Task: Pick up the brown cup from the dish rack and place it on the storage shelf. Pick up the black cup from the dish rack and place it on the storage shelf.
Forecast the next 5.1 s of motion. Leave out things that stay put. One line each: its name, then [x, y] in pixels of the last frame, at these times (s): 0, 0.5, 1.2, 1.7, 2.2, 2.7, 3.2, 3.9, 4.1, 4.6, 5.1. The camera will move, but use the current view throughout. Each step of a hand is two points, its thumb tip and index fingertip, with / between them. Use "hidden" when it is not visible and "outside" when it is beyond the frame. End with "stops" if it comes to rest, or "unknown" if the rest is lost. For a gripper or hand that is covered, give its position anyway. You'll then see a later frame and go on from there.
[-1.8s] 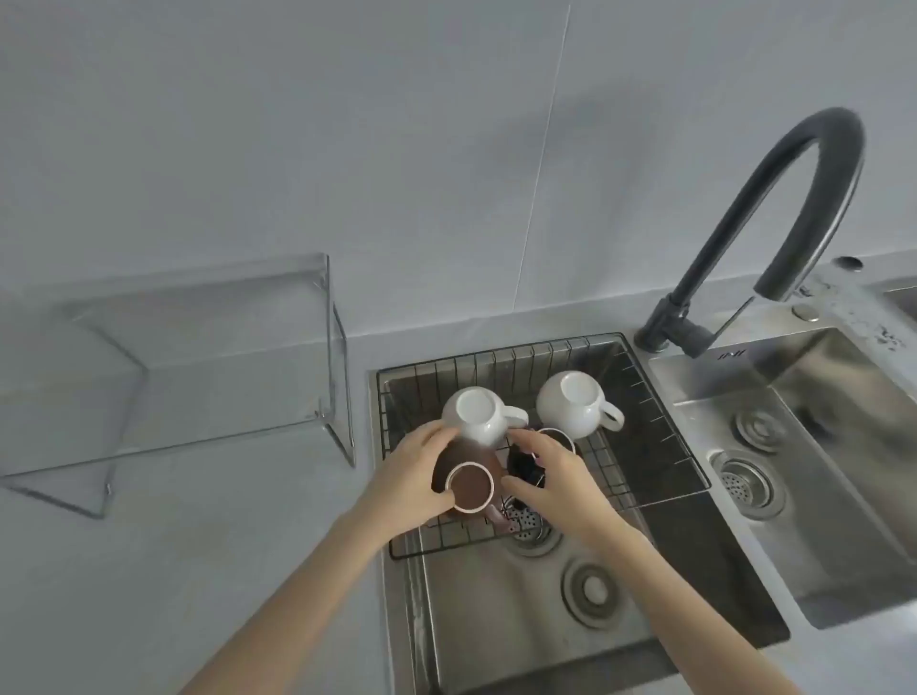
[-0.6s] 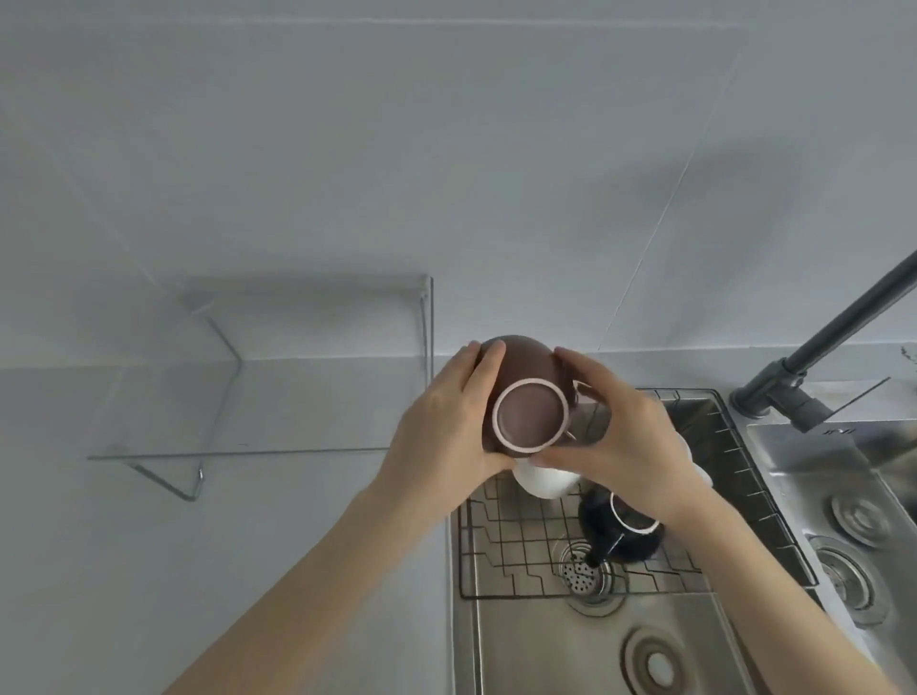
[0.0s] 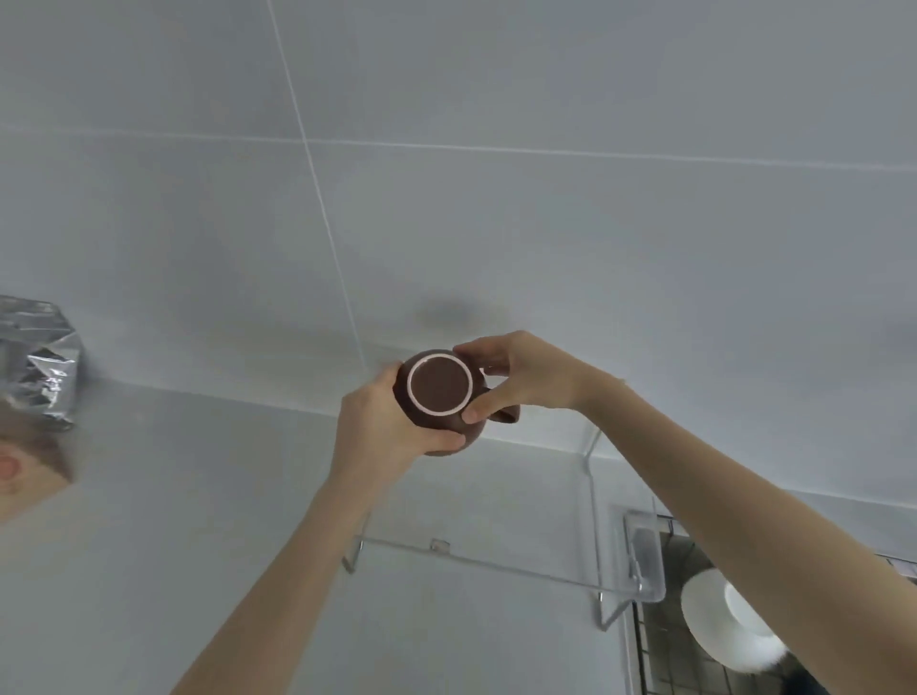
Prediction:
brown cup: [440, 397] [416, 388] [412, 384] stops
black cup: [805, 684] [805, 684] [805, 684] [805, 684] outside outside [845, 692] [585, 424] [567, 415] [579, 411] [580, 413]
left hand: [468, 439]/[431, 371] [444, 411]/[391, 378] [442, 395]/[384, 383] [574, 445]/[515, 365] outside/[838, 694] outside outside [620, 443]/[586, 471] [594, 422]/[566, 455] [607, 410]/[560, 431] [604, 409]/[560, 428]
right hand: [468, 419]/[449, 364] [427, 403]/[406, 367] [426, 391]/[411, 353] [686, 419]/[670, 385] outside outside outside/[916, 672] [624, 372]/[620, 404] [595, 366]/[595, 392] [599, 365]/[610, 389] [596, 368]/[608, 390]

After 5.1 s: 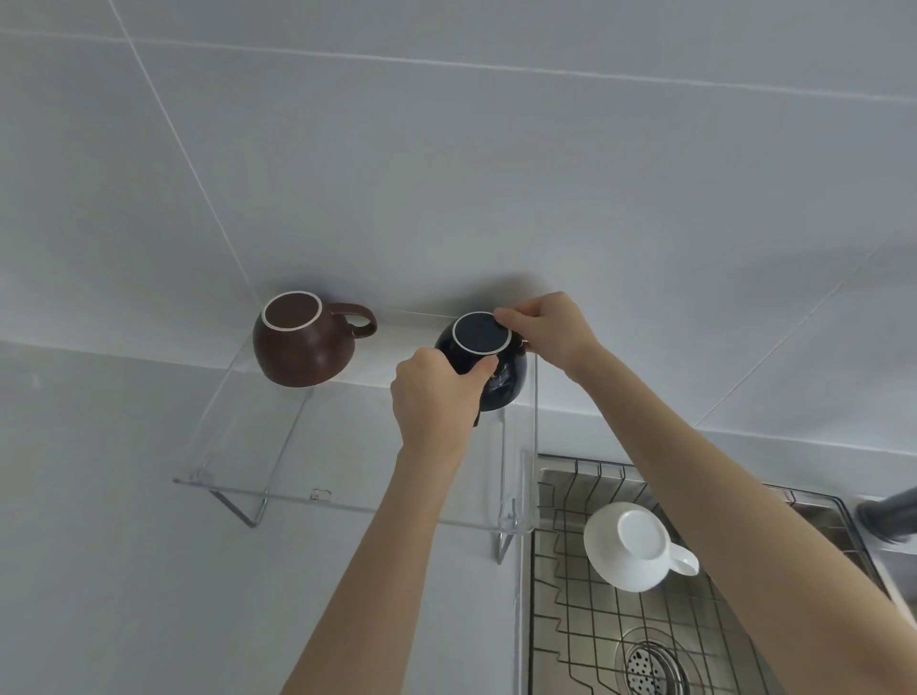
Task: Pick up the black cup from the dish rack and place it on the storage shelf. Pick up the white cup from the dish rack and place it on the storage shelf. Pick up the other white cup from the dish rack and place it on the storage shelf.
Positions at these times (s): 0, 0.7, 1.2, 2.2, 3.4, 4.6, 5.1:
white cup: [628, 546] [628, 546] [629, 542] [423, 453] [258, 419] hidden hidden
left hand: [493, 354]/[453, 375] [679, 554]/[648, 477] [666, 586]/[610, 510] [410, 541]/[411, 441] [218, 483]/[245, 380] [768, 607]/[722, 526] [753, 598]/[710, 519]
right hand: [495, 313]/[512, 337] [738, 535]/[725, 511] [643, 579]/[655, 514] [397, 528]/[454, 462] [204, 458]/[288, 402] [781, 586]/[806, 541] [756, 587]/[770, 544]

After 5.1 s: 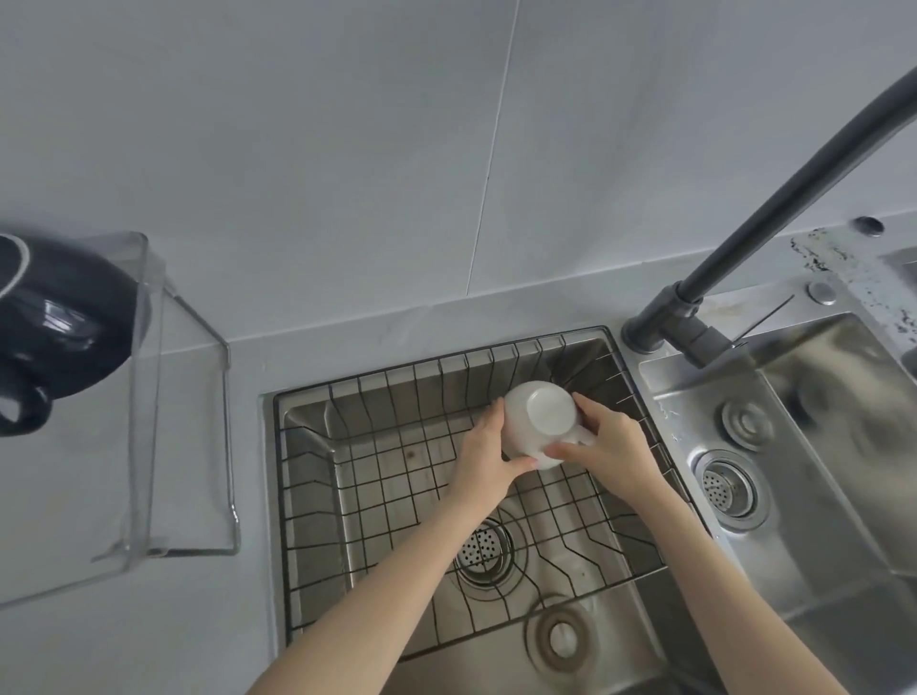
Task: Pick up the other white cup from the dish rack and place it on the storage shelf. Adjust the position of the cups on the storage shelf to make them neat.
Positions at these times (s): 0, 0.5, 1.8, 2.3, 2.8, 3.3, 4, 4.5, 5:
black cup: [57, 318] [57, 318] [57, 318] [57, 318] [40, 328] outside outside outside outside
white cup: [542, 423] [410, 375] outside outside outside outside outside outside outside
left hand: [544, 461]/[505, 395] [419, 451]/[344, 325] outside outside outside/[8, 263] outside outside outside outside
right hand: [542, 451]/[560, 400] [419, 440]/[448, 345] outside outside outside [49, 216]/outside [24, 146]/[10, 265] outside outside

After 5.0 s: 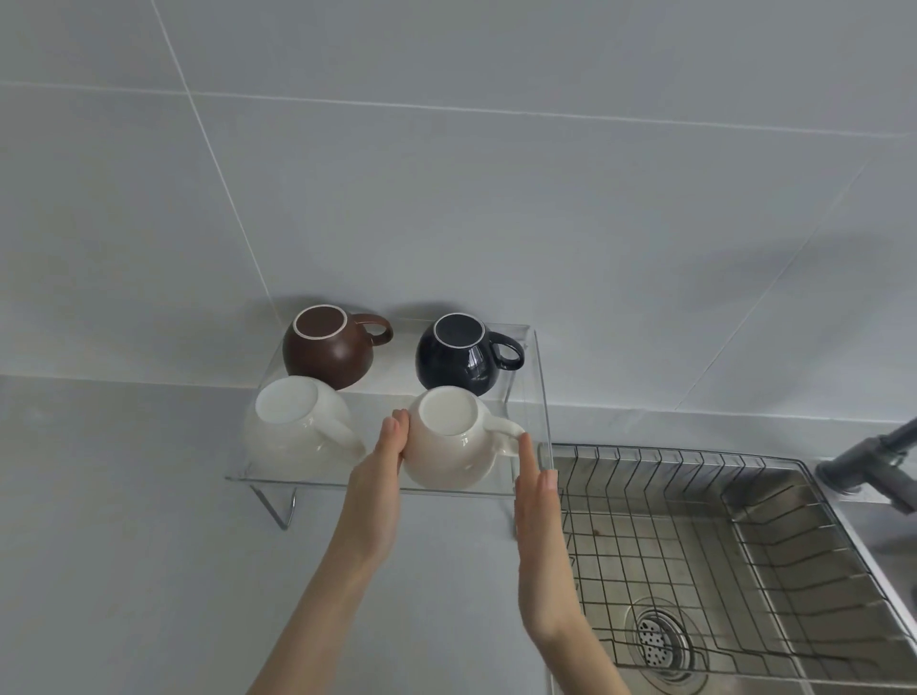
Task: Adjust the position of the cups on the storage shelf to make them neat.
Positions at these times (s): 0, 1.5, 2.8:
left hand: [390, 419]/[409, 403] [209, 408]/[257, 388] [270, 301]/[304, 325]
right hand: [538, 467]/[517, 423] [360, 433]/[359, 414] [386, 289]/[350, 321]

